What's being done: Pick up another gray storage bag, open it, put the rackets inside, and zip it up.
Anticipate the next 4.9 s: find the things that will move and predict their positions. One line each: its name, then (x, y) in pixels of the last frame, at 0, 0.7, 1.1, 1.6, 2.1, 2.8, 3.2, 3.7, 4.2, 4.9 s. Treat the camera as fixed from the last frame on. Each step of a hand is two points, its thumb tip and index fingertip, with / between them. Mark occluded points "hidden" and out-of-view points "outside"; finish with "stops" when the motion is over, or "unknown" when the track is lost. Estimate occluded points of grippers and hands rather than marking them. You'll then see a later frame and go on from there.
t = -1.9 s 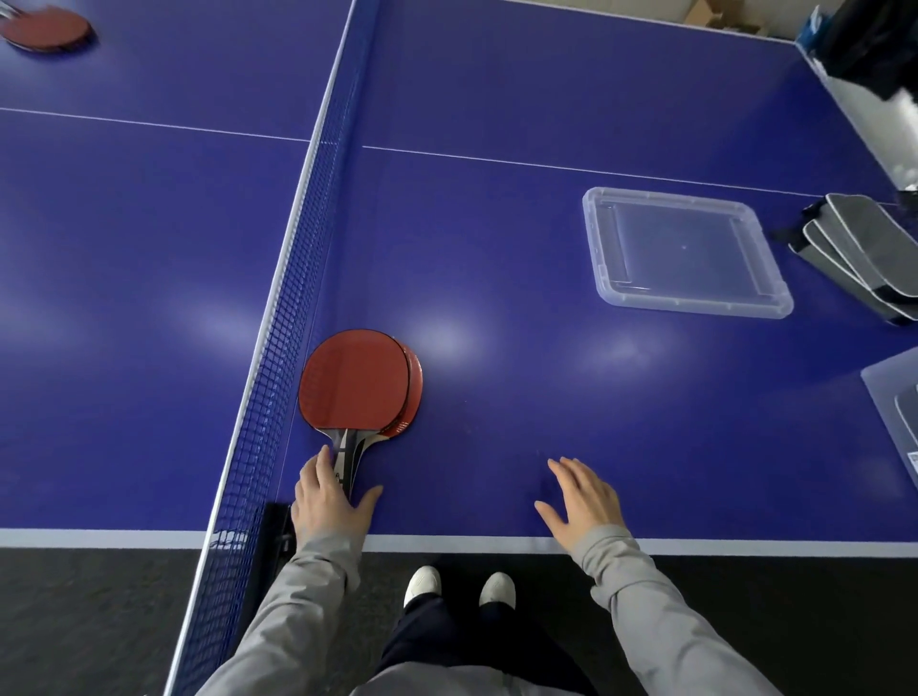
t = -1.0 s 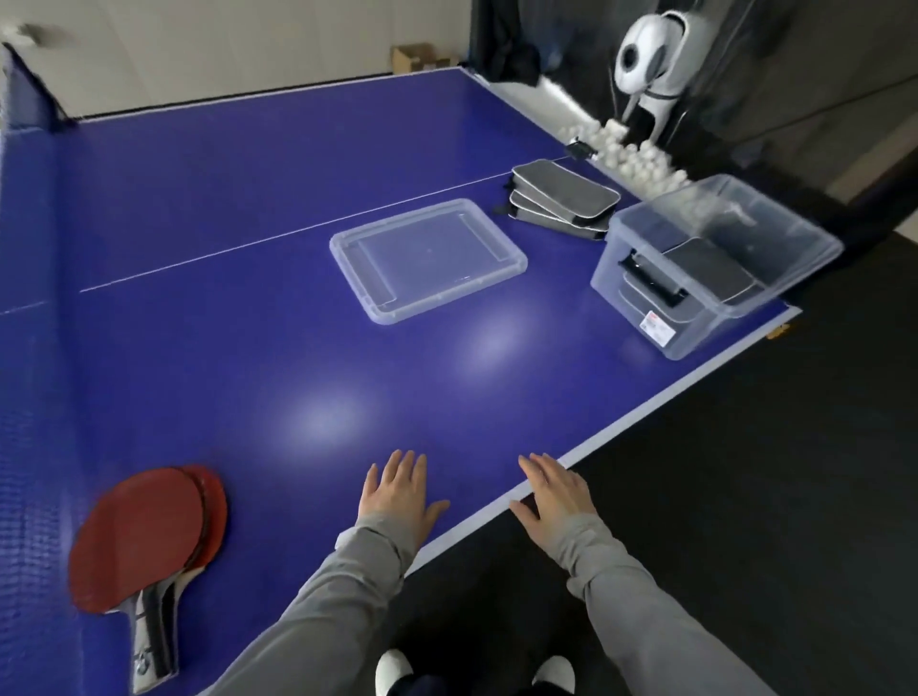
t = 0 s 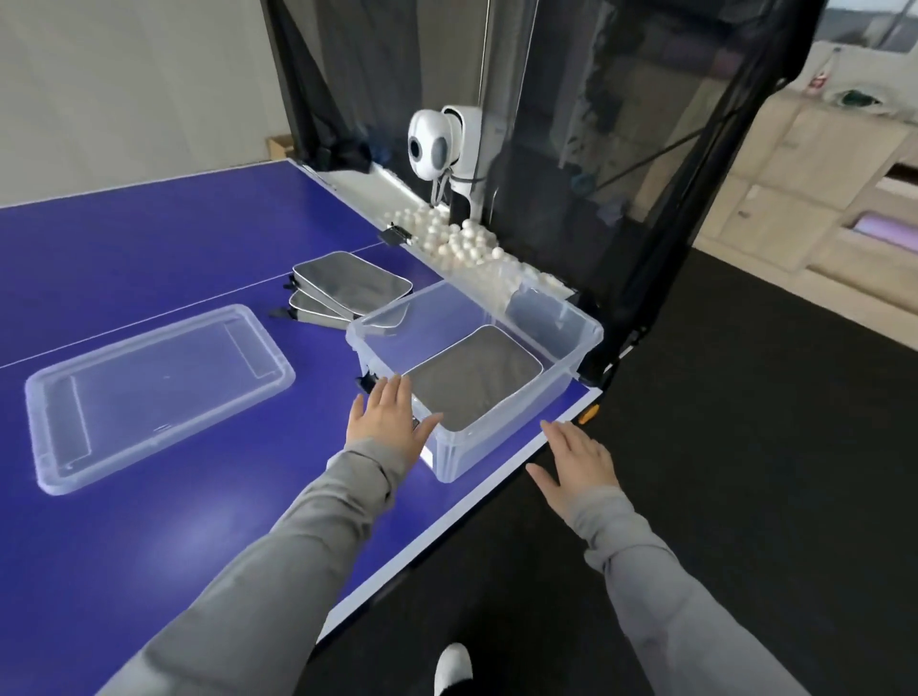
gray zippered bag with white piping: (351, 283) (351, 283) (351, 283) (351, 283) (352, 280) (369, 236) (301, 294) (174, 461) (127, 504) (144, 517)
left hand: (435, 409)/(402, 370) (375, 321)/(329, 313) (379, 320)/(349, 333) (376, 323)/(350, 337) (378, 326)/(349, 338) (371, 322)/(346, 328) (241, 340)/(238, 351) (90, 458)/(36, 471) (110, 489)/(49, 456) (127, 505)/(82, 462)
right hand: (531, 460)/(545, 417) (457, 300)/(457, 273) (416, 268)/(412, 253) (387, 281)/(397, 277) (372, 275)/(385, 264) (393, 232)/(403, 221) (335, 281)/(346, 261) (228, 450)/(242, 418) (133, 379)/(122, 372) (132, 387)/(147, 382)

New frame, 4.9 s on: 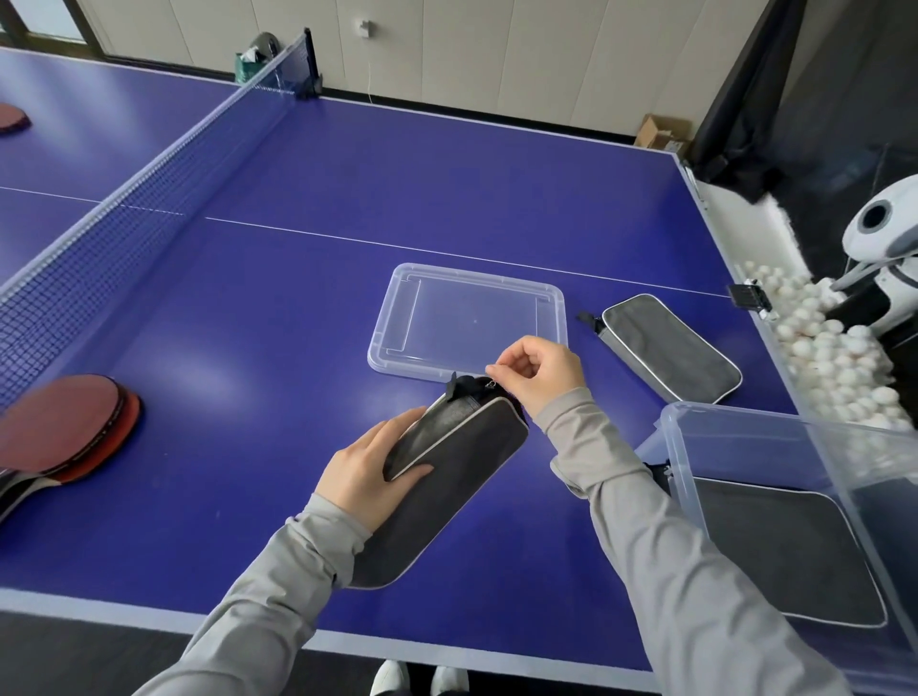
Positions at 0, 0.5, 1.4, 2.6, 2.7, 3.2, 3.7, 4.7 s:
gray zippered bag with white piping: (430, 481) (400, 468) (326, 400) (250, 357) (254, 359) (275, 423) (307, 426) (354, 489)
left hand: (429, 466)/(425, 409) (377, 440)/(356, 387) (263, 362)/(235, 348) (209, 354)/(182, 376) (214, 355)/(186, 375) (217, 386)/(204, 376) (293, 399)/(289, 383) (253, 473)/(237, 432)
right hand: (486, 367)/(499, 371) (514, 367)/(526, 372) (431, 402)/(433, 407) (262, 449)/(262, 451) (257, 452)/(258, 456) (380, 423)/(379, 419) (340, 431)/(332, 425) (472, 512)/(491, 497)

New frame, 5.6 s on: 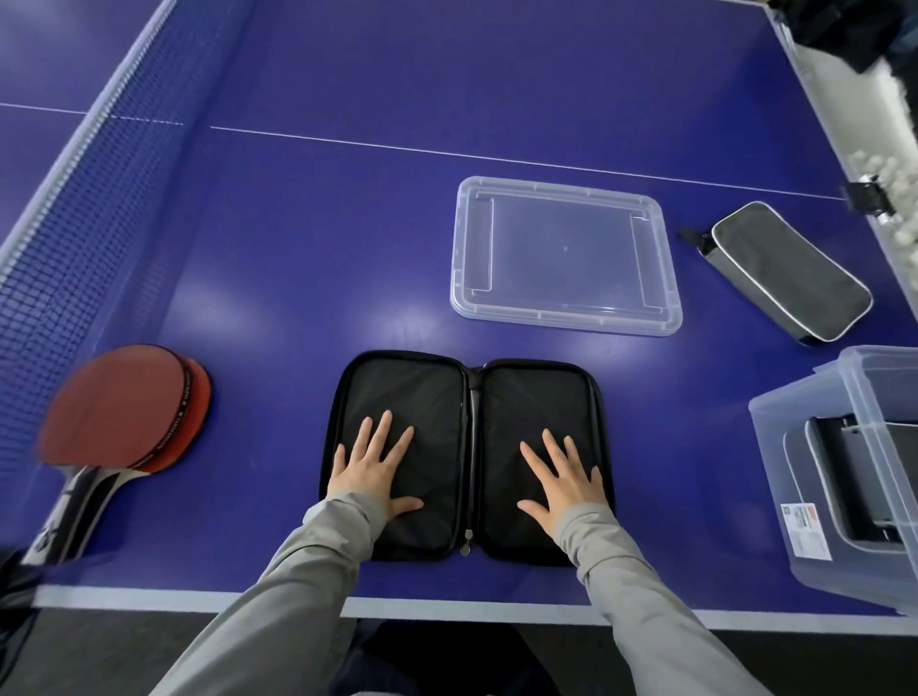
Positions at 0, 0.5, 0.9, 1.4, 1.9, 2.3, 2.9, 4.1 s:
stacked pair of red table tennis rackets: (116, 425) (116, 425) (116, 425) (124, 422) (139, 416) (243, 393) (509, 443) (534, 435)
left hand: (423, 497)/(408, 420) (214, 487)/(174, 441) (135, 489)/(72, 490) (121, 494)/(84, 499) (135, 490)/(102, 500) (239, 467)/(208, 486) (497, 512)/(469, 512) (565, 543)/(523, 504)
right hand: (520, 498)/(524, 440) (512, 485)/(530, 432) (526, 482)/(550, 432) (523, 478)/(547, 430) (538, 481)/(565, 435) (562, 488)/(590, 444) (597, 505)/(613, 461) (604, 510)/(612, 467)

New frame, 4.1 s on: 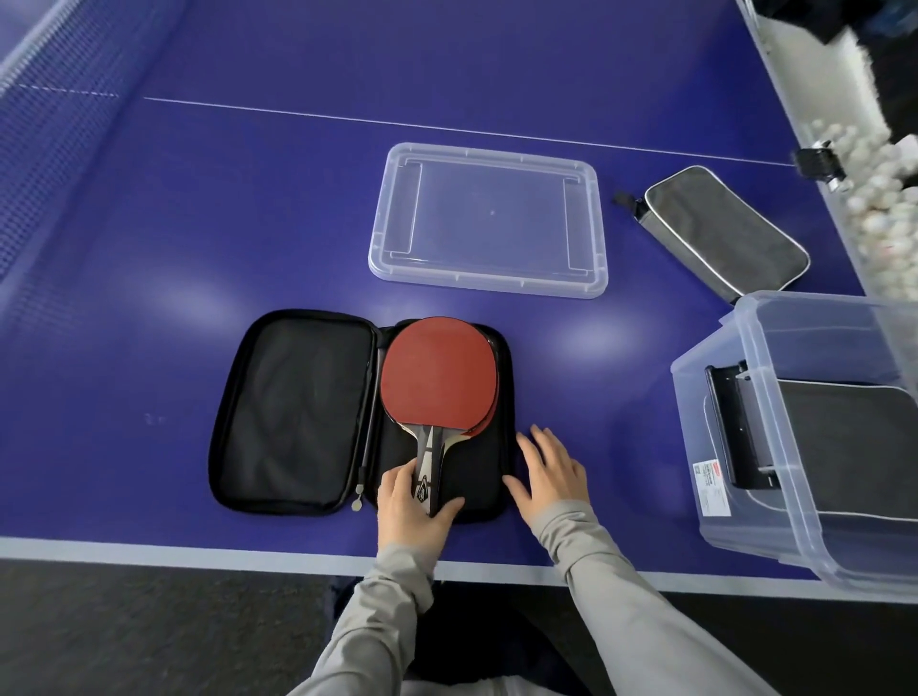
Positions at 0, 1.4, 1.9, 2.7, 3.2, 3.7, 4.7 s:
gray zippered bag with white piping: (367, 416) (367, 416) (372, 414) (439, 409) (453, 427) (455, 432) (422, 359)
left hand: (458, 500)/(421, 462) (253, 446)/(210, 435) (227, 451)/(223, 427) (398, 454)/(378, 407) (413, 404)/(374, 388) (421, 399)/(398, 397) (382, 335)/(337, 342)
right hand: (506, 470)/(520, 427) (506, 472)/(523, 434) (501, 465)/(522, 425) (464, 412)/(491, 383) (492, 426)/(517, 412) (499, 428)/(516, 403) (509, 403)/(523, 395)

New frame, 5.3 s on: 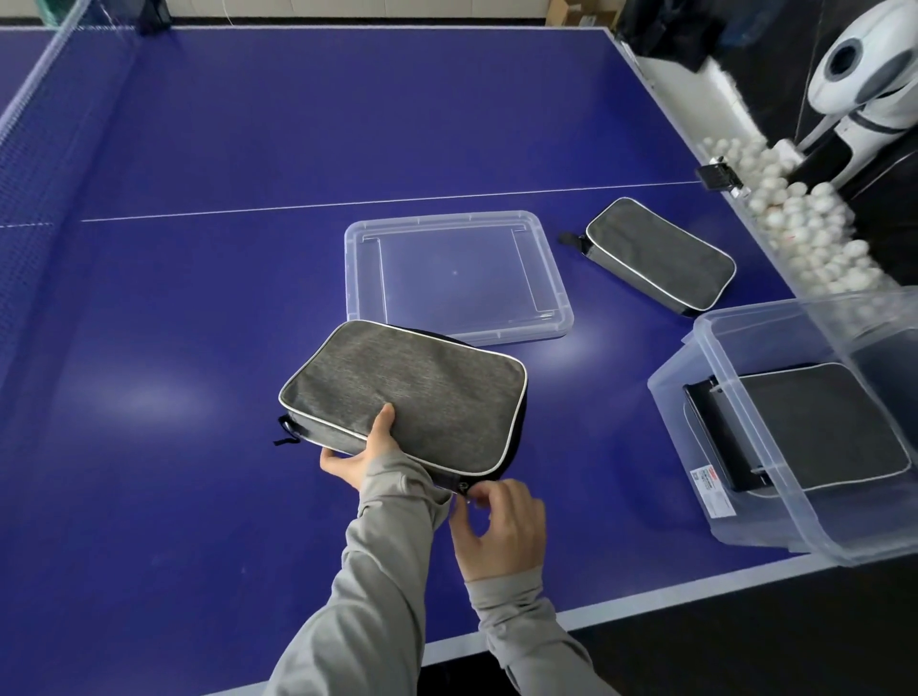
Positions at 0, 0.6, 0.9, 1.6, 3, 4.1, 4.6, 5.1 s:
gray zippered bag with white piping: (406, 402) (403, 407) (396, 405) (415, 421) (431, 456) (410, 474) (418, 477) (391, 459)
left hand: (386, 399)/(340, 429) (384, 405)/(336, 437) (372, 405)/(324, 433) (374, 415)/(326, 415) (404, 471)/(377, 397) (402, 476)/(407, 396) (411, 475)/(421, 400) (366, 458)/(341, 396)
right hand: (458, 499)/(471, 501) (474, 499)/(475, 504) (481, 507)/(486, 516) (553, 450)/(561, 454) (542, 397)/(545, 391) (523, 371)/(517, 368) (487, 363)/(484, 365) (478, 370)/(507, 338)

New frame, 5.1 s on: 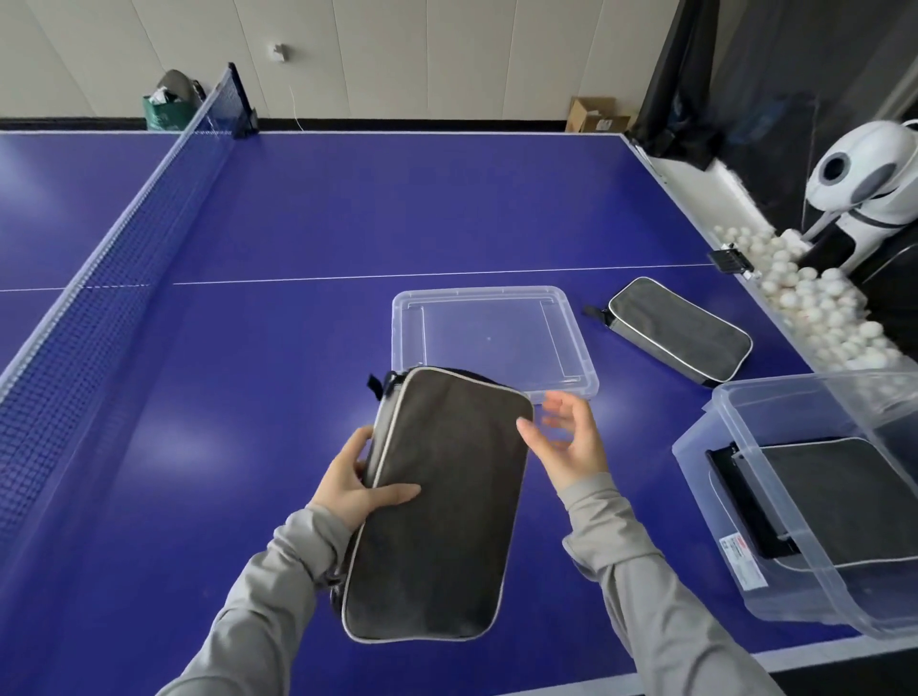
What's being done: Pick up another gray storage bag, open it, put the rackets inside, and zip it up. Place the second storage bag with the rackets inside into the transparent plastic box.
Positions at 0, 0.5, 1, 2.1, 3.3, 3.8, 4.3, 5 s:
gray zippered bag with white piping: (435, 504) (486, 478) (739, 437) outside (829, 498) (824, 497) (846, 495) (845, 492)
left hand: (421, 496)/(398, 441) (441, 454)/(435, 419) (686, 438)/(665, 414) (849, 462)/(797, 397) (811, 520)/(733, 478) (804, 523)/(728, 482) (817, 519)/(743, 460) (805, 504)/(764, 456)
right hand: (518, 424)/(543, 397) (537, 457)/(547, 437) outside/(916, 473) outside (914, 502)/(895, 462) (909, 501)/(891, 463) outside (833, 487)/(811, 437)

